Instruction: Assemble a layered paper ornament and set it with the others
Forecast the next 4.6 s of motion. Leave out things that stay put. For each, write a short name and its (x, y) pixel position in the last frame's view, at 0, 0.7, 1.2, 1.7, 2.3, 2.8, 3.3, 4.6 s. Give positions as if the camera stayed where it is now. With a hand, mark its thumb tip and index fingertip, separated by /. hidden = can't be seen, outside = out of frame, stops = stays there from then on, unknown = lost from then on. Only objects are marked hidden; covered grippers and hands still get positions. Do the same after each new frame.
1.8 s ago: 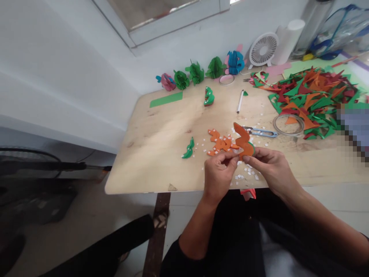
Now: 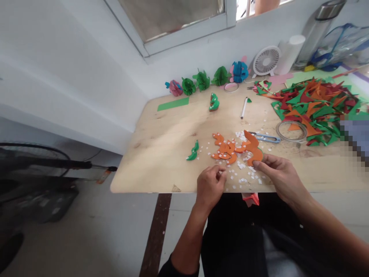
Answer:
layered orange and green paper ornament: (253, 148) (255, 152) (256, 151) (254, 151) (252, 160) (250, 159) (249, 159) (249, 164)
orange wavy paper cutout: (228, 152) (229, 152) (228, 150) (228, 151) (249, 158) (246, 157) (246, 158) (249, 163)
left hand: (223, 173)/(226, 173) (229, 155)/(229, 154) (225, 155)/(226, 154) (229, 156)/(227, 151) (249, 158)/(243, 159) (245, 157)/(240, 157) (244, 157)/(238, 157) (248, 164)/(246, 162)
right hand: (252, 162)/(254, 165) (254, 166)/(257, 171) (255, 165)/(257, 170) (254, 164)/(256, 170) (249, 171)/(251, 174) (248, 170)/(247, 174) (249, 172)/(247, 174) (248, 164)/(246, 167)

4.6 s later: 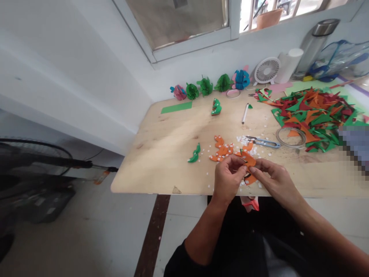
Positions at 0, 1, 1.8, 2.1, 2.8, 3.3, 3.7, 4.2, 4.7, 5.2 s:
layered orange and green paper ornament: (250, 167) (245, 176) (246, 177) (245, 177) (246, 172) (246, 171) (245, 171) (245, 171) (244, 173) (246, 177)
orange wavy paper cutout: (249, 165) (247, 175) (246, 175) (245, 176) (246, 171) (246, 170) (246, 170) (245, 170) (244, 172) (247, 175)
left hand: (248, 167)/(246, 165) (248, 166)/(245, 157) (242, 165)/(241, 160) (240, 164)/(240, 160) (244, 174)/(243, 171) (245, 177)/(247, 169) (245, 178)/(246, 170) (246, 170)/(231, 159) (238, 162)/(234, 159) (245, 173)/(239, 158)
right hand: (248, 167)/(247, 171) (246, 173)/(245, 180) (247, 174)/(246, 180) (247, 176)/(244, 180) (250, 173)/(245, 176) (249, 174)/(245, 179) (249, 173)/(244, 177) (248, 173)/(243, 174) (248, 175)/(243, 175) (246, 173)/(245, 180)

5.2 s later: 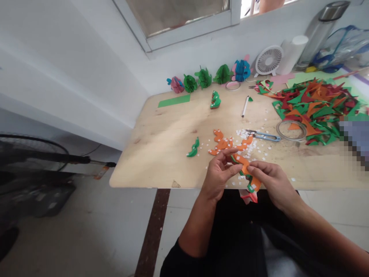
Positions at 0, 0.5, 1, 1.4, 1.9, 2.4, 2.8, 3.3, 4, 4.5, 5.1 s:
layered orange and green paper ornament: (246, 171) (247, 174) (247, 174) (247, 173) (246, 172) (246, 166) (245, 164) (243, 163) (243, 160) (242, 157) (244, 156)
orange wavy paper cutout: (247, 168) (248, 171) (248, 171) (247, 171) (246, 170) (247, 165) (246, 163) (244, 162) (244, 160) (244, 157) (247, 156)
left hand: (245, 167)/(239, 151) (242, 167)/(236, 160) (241, 166)/(239, 159) (236, 163)/(238, 155) (236, 154)/(237, 152) (234, 150)/(234, 148) (245, 163)/(242, 164) (242, 160)/(238, 163) (243, 161)/(246, 163) (245, 162)/(248, 161) (251, 173)/(249, 165)
right hand: (246, 167)/(245, 173) (246, 171)/(245, 172) (246, 171)/(244, 173) (245, 168)/(245, 174) (245, 168)/(243, 175) (247, 164)/(245, 170) (250, 162)/(244, 163) (249, 167)/(243, 160) (249, 166)/(243, 158) (248, 164)/(244, 158) (249, 159)/(248, 157)

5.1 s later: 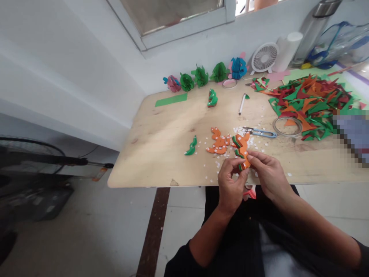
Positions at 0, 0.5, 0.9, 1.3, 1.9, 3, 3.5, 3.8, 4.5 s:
orange wavy paper cutout: (243, 152) (244, 154) (243, 155) (242, 153) (240, 153) (237, 157) (236, 155) (236, 155) (238, 157)
left hand: (248, 169)/(246, 162) (250, 174)/(244, 165) (246, 176)/(245, 170) (244, 171)/(239, 165) (241, 168)/(242, 168) (239, 157)/(238, 157) (237, 158)/(237, 156) (239, 160)/(238, 160) (239, 163)/(240, 163)
right hand: (246, 156)/(245, 153) (247, 158)/(247, 157) (247, 160)/(244, 159) (245, 158)/(244, 154) (243, 158)/(243, 155) (242, 161)/(239, 155) (243, 164)/(242, 168) (241, 163)/(242, 168) (242, 165)/(245, 172)

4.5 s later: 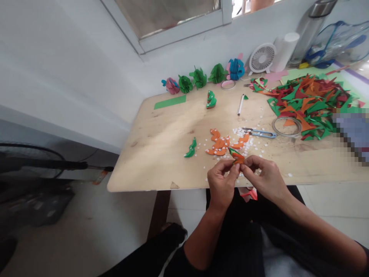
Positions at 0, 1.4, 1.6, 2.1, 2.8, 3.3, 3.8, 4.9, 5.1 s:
left hand: (239, 165)/(240, 165) (235, 162)/(236, 160) (235, 162)/(236, 160) (237, 164)/(238, 163) (236, 165)/(237, 164) (236, 164)/(236, 164) (236, 163)/(237, 164) (237, 162)/(239, 164) (234, 158)/(234, 159)
right hand: (242, 166)/(245, 174) (242, 167)/(238, 169) (244, 167)/(239, 169) (242, 166)/(243, 170) (242, 166)/(242, 168) (240, 165)/(241, 168) (242, 163)/(241, 167) (240, 161)/(238, 164) (241, 160)/(238, 161)

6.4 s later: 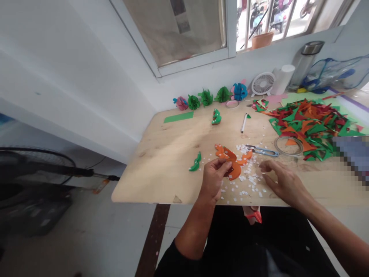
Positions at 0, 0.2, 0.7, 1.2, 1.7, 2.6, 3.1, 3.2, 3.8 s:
layered orange and green paper ornament: (233, 164) (241, 167) (247, 177) (246, 182) (249, 181) stops
orange wavy paper cutout: (233, 164) (241, 167) (247, 177) (246, 182) (249, 181) stops
left hand: (234, 163)/(232, 164) (243, 167)/(241, 167) (250, 175)/(248, 176) (245, 162)/(242, 166) (245, 172)/(248, 168) (240, 169)/(244, 169) (242, 169)/(246, 167) (243, 169)/(247, 167) (241, 165)/(242, 167)
right hand: (265, 173)/(264, 174) (255, 169)/(251, 167) (245, 166)/(246, 171) (242, 172)/(239, 175) (246, 170)/(245, 173) (247, 171)/(246, 175) (247, 168)/(245, 171) stops

